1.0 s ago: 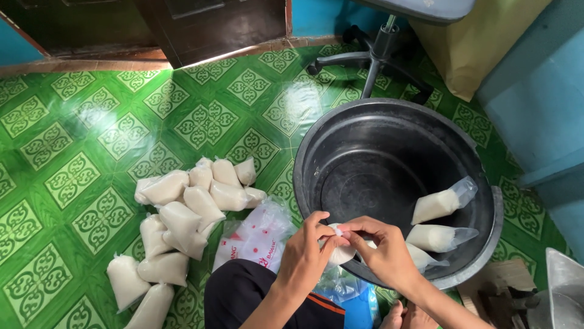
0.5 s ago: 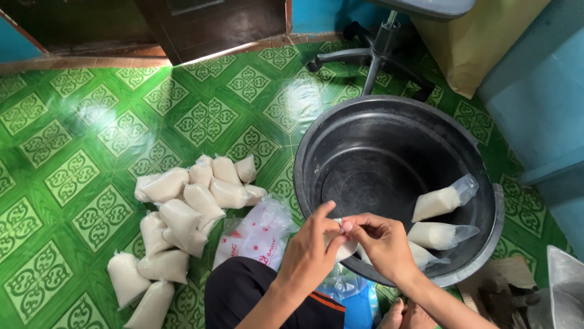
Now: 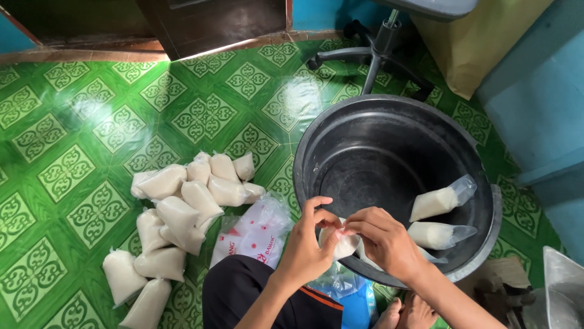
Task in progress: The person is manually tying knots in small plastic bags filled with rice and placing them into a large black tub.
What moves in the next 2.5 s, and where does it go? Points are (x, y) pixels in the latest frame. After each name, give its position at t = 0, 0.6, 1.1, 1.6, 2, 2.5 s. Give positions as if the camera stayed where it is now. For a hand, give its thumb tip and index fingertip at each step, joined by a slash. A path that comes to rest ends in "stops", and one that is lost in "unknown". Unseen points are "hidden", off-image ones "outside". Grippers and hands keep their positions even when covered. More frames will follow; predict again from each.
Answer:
left hand: (337, 236)/(330, 202) (337, 237)/(341, 221) (339, 236)/(336, 228) (337, 234)/(336, 233) (333, 228)/(333, 228) (325, 219)/(326, 219)
right hand: (368, 243)/(346, 231) (350, 244)/(344, 235) (352, 247)/(337, 232) (354, 246)/(345, 236) (357, 246)/(346, 238) (354, 254)/(349, 251)

